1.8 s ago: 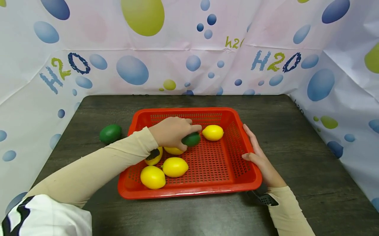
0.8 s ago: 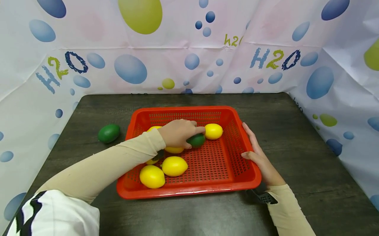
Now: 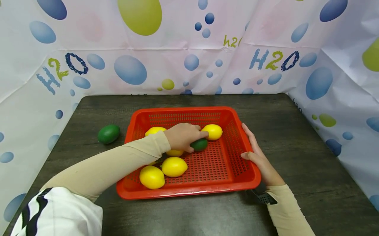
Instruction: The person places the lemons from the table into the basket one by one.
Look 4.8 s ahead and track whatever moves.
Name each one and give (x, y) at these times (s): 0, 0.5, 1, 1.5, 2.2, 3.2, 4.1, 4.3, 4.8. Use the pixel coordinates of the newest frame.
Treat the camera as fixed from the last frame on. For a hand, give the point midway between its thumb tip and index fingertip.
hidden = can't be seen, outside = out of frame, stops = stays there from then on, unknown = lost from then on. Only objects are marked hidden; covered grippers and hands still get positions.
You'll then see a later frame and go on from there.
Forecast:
dark green lemon: (198, 144) (200, 144) (203, 145) (206, 146) (211, 147) (217, 148) stops
left hand: (201, 146) (202, 146) (203, 147) (205, 147) (210, 148) (219, 148) (210, 145) (208, 140) (198, 138)

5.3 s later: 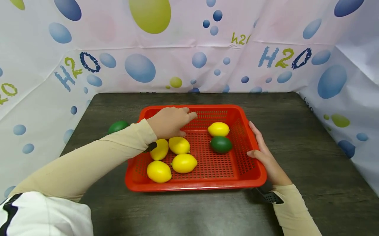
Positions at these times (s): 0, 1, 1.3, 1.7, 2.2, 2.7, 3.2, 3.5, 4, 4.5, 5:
dark green lemon: (119, 129) (119, 129) (119, 129) (119, 129) (119, 129) (119, 129) (119, 129) (121, 129) (124, 130) (123, 123) (126, 115)
left hand: (190, 129) (154, 110) (145, 110) (136, 114) (128, 120) (123, 125) (121, 129) (122, 130) (127, 132) (126, 126) (130, 116)

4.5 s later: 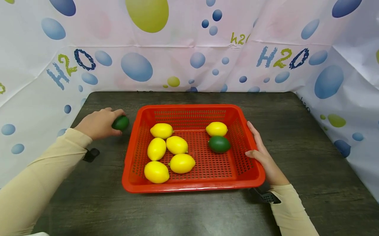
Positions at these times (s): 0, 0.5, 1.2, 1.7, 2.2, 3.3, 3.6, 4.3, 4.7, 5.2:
dark green lemon: (120, 123) (123, 115) (135, 115) (143, 115) (163, 118) (190, 134) (193, 139) (200, 147) (204, 152) (206, 154)
left hand: (123, 125) (127, 116) (139, 116) (147, 116) (167, 119) (187, 135) (189, 141) (199, 149) (202, 152) (204, 154)

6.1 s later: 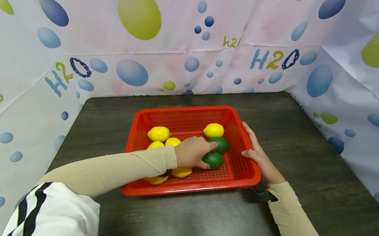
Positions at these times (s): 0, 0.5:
dark green lemon: (213, 160) (221, 162)
left hand: (211, 162) (221, 163)

